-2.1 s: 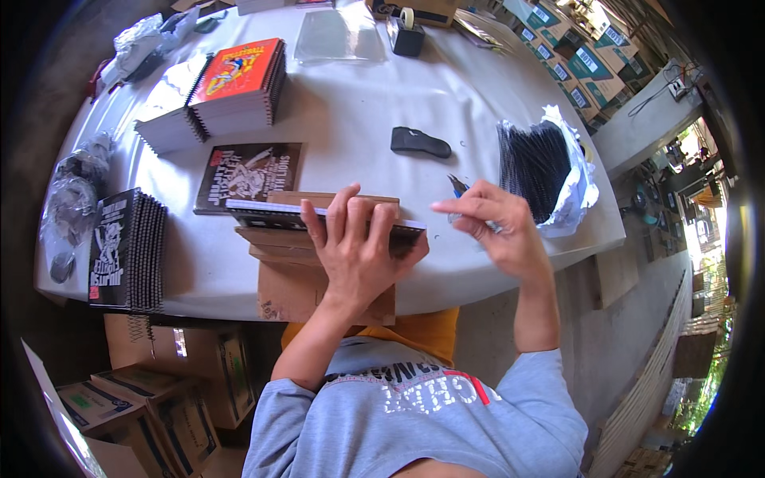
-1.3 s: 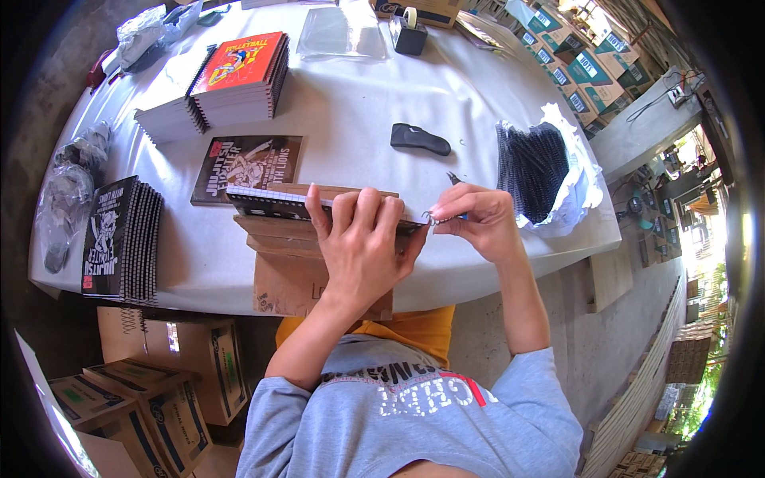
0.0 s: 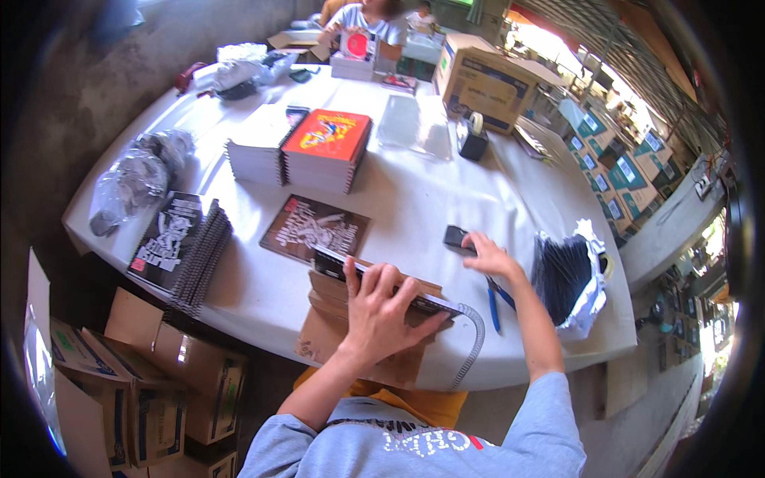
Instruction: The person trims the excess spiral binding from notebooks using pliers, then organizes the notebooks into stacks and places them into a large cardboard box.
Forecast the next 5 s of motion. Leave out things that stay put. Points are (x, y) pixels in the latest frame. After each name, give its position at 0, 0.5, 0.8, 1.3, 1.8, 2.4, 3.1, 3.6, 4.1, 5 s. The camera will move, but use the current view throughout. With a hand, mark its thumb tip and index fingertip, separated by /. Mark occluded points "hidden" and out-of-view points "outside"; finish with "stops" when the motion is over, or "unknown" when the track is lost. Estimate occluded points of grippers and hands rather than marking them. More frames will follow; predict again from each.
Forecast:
black Jiujitsu Fighter notebook: (380, 287) (381, 296) (379, 300) (379, 296) (373, 302) (375, 302) (379, 294) (386, 298) (370, 293) (378, 302)
black spiral binding coil: (477, 335) (490, 325) (490, 325) (490, 325) (508, 329) (505, 343) (474, 321) (441, 310) (419, 326) (396, 300)
black rubber pad: (461, 240) (461, 240) (461, 240) (513, 253) (475, 319) (492, 319) (420, 294) (418, 274) (402, 306) (374, 286)
left hand: (441, 314)/(412, 292) (438, 314)/(417, 297) (435, 321)/(408, 303) (444, 322)/(410, 296) (437, 326)/(404, 305) (433, 320)/(411, 276) (397, 298)/(352, 274) (400, 301)/(355, 279) (388, 300)/(351, 276) (376, 295)/(316, 261)
right hand: (466, 256)/(466, 250) (474, 327)/(465, 312) (482, 271)/(466, 268) (504, 265)/(503, 241) (475, 318)/(477, 308) (468, 308)/(469, 302) (432, 284)/(424, 275) (426, 270)/(418, 265) (415, 283)/(406, 286) (375, 259)/(360, 252)

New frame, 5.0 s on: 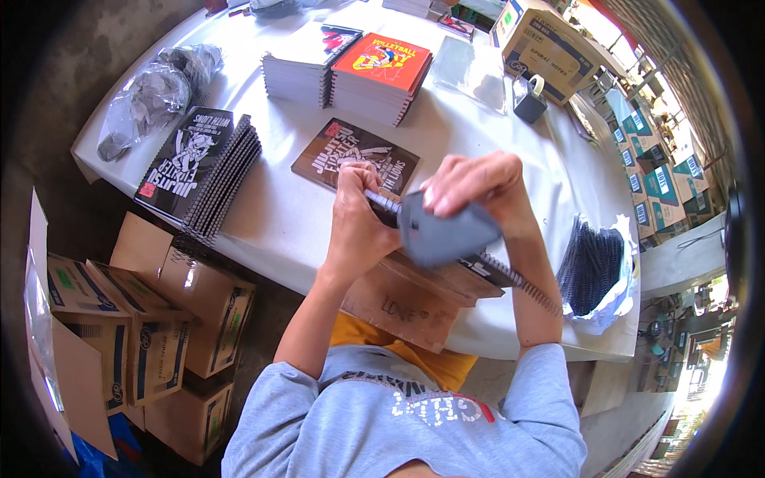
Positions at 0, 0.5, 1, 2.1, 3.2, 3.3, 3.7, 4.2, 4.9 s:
black Jiujitsu Fighter notebook: (433, 247) (457, 238) (456, 236) (458, 250) (458, 247) (464, 250) (475, 228) (472, 216) (457, 236)
black spiral binding coil: (493, 263) (481, 231) (471, 232) (481, 244) (470, 244) (476, 247) (499, 214) (520, 226) (496, 256)
black rubber pad: (445, 232) (526, 209) (500, 226) (449, 215) (438, 185) (435, 178) stops
blue-handled pliers: (533, 278) (533, 278) (533, 278) (533, 278) (533, 278) (533, 278) (533, 270) (566, 369) (484, 354)
left hand: (430, 239)/(369, 188) (467, 242)/(426, 202) (431, 230)/(422, 219) (411, 233)/(401, 214) (411, 236)/(398, 202) (417, 241)/(411, 215) (424, 176)/(412, 170) (444, 299)/(480, 295) (433, 294)/(455, 284)
right hand: (442, 199)/(432, 188) (518, 255)/(549, 200) (480, 270)/(501, 240) (462, 219)/(448, 207) (460, 193)/(441, 173) (501, 195)/(498, 155) (520, 280)/(537, 263) (540, 365)/(574, 339) (448, 350)/(467, 324)

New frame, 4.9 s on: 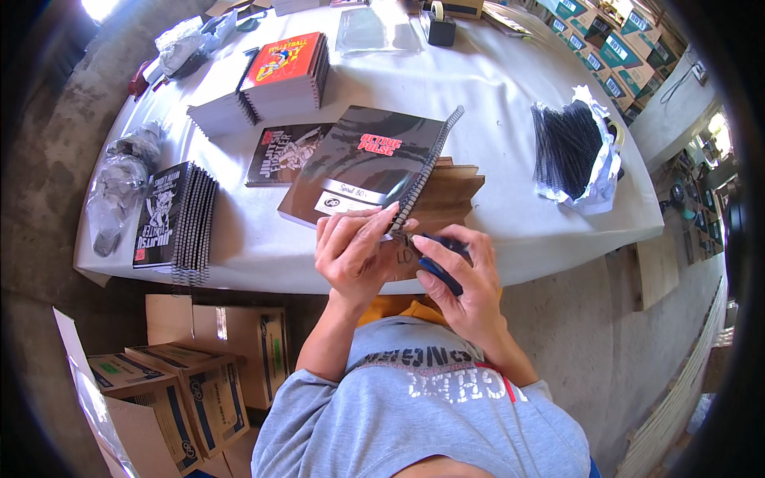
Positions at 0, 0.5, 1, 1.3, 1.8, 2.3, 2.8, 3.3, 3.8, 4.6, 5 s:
black Jiujitsu Fighter notebook: (368, 165) (355, 167) (223, 172) (120, 190) (164, 221) (159, 215) stops
black Jiujitsu Fighter notebook: (287, 153) (287, 153) (287, 153) (287, 153) (287, 153) (287, 153) (289, 158) (215, 108) (367, 160) (347, 90) (376, 150)
black spiral binding coil: (427, 167) (409, 167) (179, 123) (76, 181) (194, 235) (184, 222) (184, 222) hidden hidden hidden hidden
blue-handled pliers: (436, 261) (463, 246) (514, 203) stops
wooden binding stand: (442, 203) (442, 203) (442, 203) (442, 203) (442, 203) (442, 203) (442, 203) (392, 209) stops
left hand: (385, 229)/(390, 209) (379, 218)/(367, 204) (152, 222)/(159, 190) (102, 247)/(98, 229) (141, 252)/(132, 251) (126, 284)/(118, 275) (346, 210)/(302, 189) (358, 202)/(332, 169) (324, 208)/(307, 193) (313, 152)/(303, 138) (320, 199)/(320, 183)
right hand: (419, 276)/(419, 241) (459, 262)/(457, 231) (486, 128)/(484, 83) (198, 48)/(179, 41) (188, 169)/(187, 158) (199, 157)/(203, 140) (313, 151)/(325, 126) (243, 114)/(236, 87) (495, 189)/(511, 139) (430, 113)/(441, 89) (441, 179)/(446, 158)

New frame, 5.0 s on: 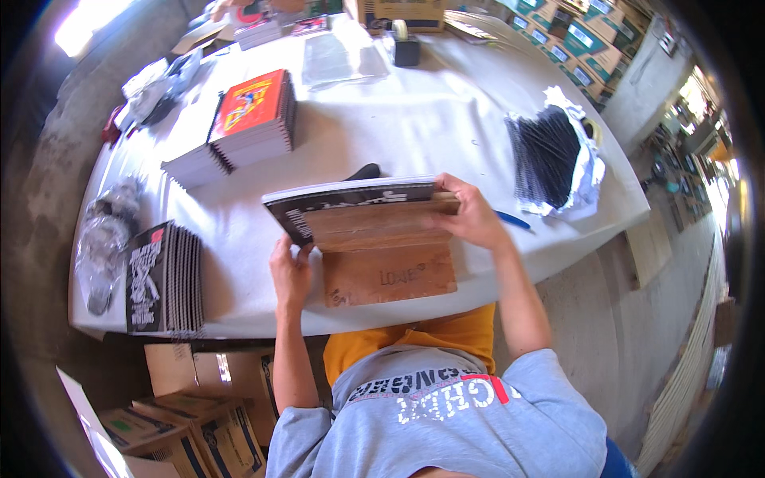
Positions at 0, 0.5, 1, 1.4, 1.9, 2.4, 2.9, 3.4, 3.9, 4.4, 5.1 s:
black Jiujitsu Fighter notebook: (353, 201) (337, 228) (329, 232) (332, 233) (330, 231) (334, 227) (336, 234) (331, 234) (334, 238) (325, 233) (356, 220)
black spiral binding coil: hidden hidden (507, 102) (447, 217) (454, 227) (455, 223) (444, 227) (444, 227) (449, 236) (442, 230) (433, 222)
black rubber pad: (365, 173) (365, 173) (365, 173) (365, 173) (365, 173) (365, 173) (365, 173) (438, 153) (452, 195) (423, 239) (355, 210)
left hand: (304, 248)/(302, 232) (272, 253)/(229, 232) (415, 231)/(369, 215) (417, 232)/(390, 216) (413, 237)/(390, 216) (399, 235)/(368, 216) (401, 241)/(365, 218) (403, 237)/(357, 226) (407, 236)/(359, 230) (400, 232)/(336, 185) (362, 230)/(310, 218)
right hand: (421, 219)/(425, 195) (505, 145)/(517, 137) (524, 110)/(514, 95) (454, 229)/(432, 213) (434, 227)/(425, 218) (445, 225)/(436, 206) (402, 167)/(380, 162) (444, 164)/(412, 158) (428, 208)/(412, 206) (417, 218)/(403, 220) (371, 188)/(353, 191)

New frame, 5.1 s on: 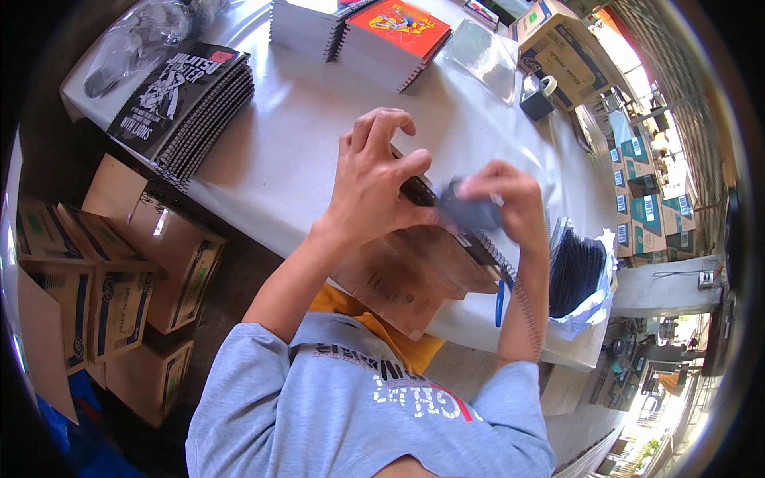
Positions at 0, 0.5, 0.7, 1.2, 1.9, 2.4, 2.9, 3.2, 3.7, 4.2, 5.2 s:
black Jiujitsu Fighter notebook: (436, 209) (432, 209) (427, 199) (429, 209) (424, 205) (431, 57) (438, 191) (440, 191) (456, 189) (327, 73) (82, 115)
black spiral binding coil: (504, 269) (480, 240) (466, 209) (469, 223) (452, 211) (566, 76) (496, 234) (500, 235) (501, 229) outside (78, 84)
black rubber pad: (469, 210) (444, 156) (436, 144) (488, 188) (418, 147) (502, 160) stops
blue-handled pliers: (502, 296) (502, 296) (502, 296) (502, 296) (502, 296) (505, 290) (485, 314) (469, 317) (504, 310) stops
wooden binding stand: (406, 272) (406, 272) (406, 272) (406, 272) (406, 272) (406, 272) (406, 272) (406, 272) (406, 272) (399, 248) (512, 215)
left hand: (440, 224)/(411, 176) (427, 205)/(391, 143) (422, 187)/(364, 119) (423, 205)/(369, 136) (404, 175)/(365, 131) (308, 74)/(295, 42) (411, 254)/(446, 240) (405, 256)/(451, 242) (426, 225)/(432, 201) (180, 93)/(164, 71) unknown
right hand: (474, 198)/(461, 188) (464, 174)/(447, 151) (451, 169)/(440, 145) (454, 187)/(455, 164) (447, 156)/(431, 141) (486, 299)/(510, 284) (437, 318)/(464, 290) (430, 313)/(449, 282) (485, 318)/(501, 293) (471, 253)/(487, 228) (492, 121)/(514, 75)

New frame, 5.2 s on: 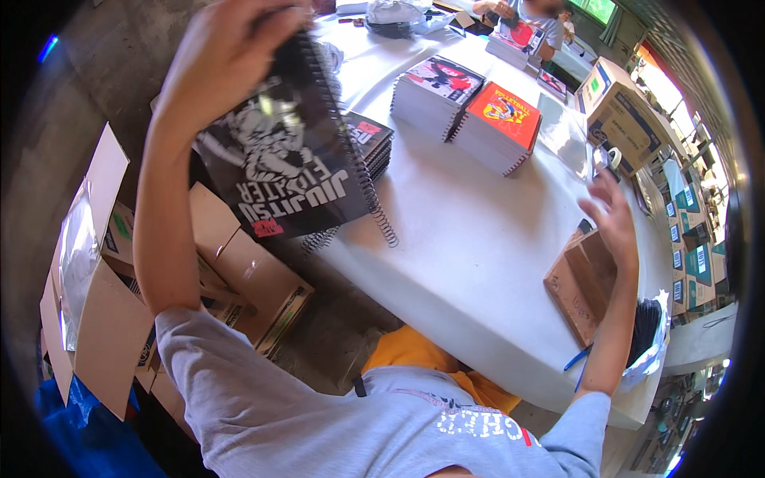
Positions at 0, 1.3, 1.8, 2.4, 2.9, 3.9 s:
black Jiujitsu Fighter notebook: (287, 155) (324, 161) (319, 157) (319, 164) (310, 153) (390, 213)
black spiral binding coil: (349, 137) (354, 195) (347, 188) (348, 187) (341, 174) (397, 242)
stack of black spiral notebooks: (368, 153) (332, 176) (325, 174) (326, 179) (315, 172) (382, 231)
left hand: (295, 11)/outside (249, 156)/(263, 150) (239, 169)/(263, 157) (246, 195)/(268, 173) (242, 194)/(259, 166) (289, 212)/(336, 189)
right hand: (582, 208)/(596, 167) (394, 111)/(375, 117) (390, 115)/(379, 118) (395, 148)/(392, 147) (390, 123)/(381, 133) (467, 261)/(474, 228)

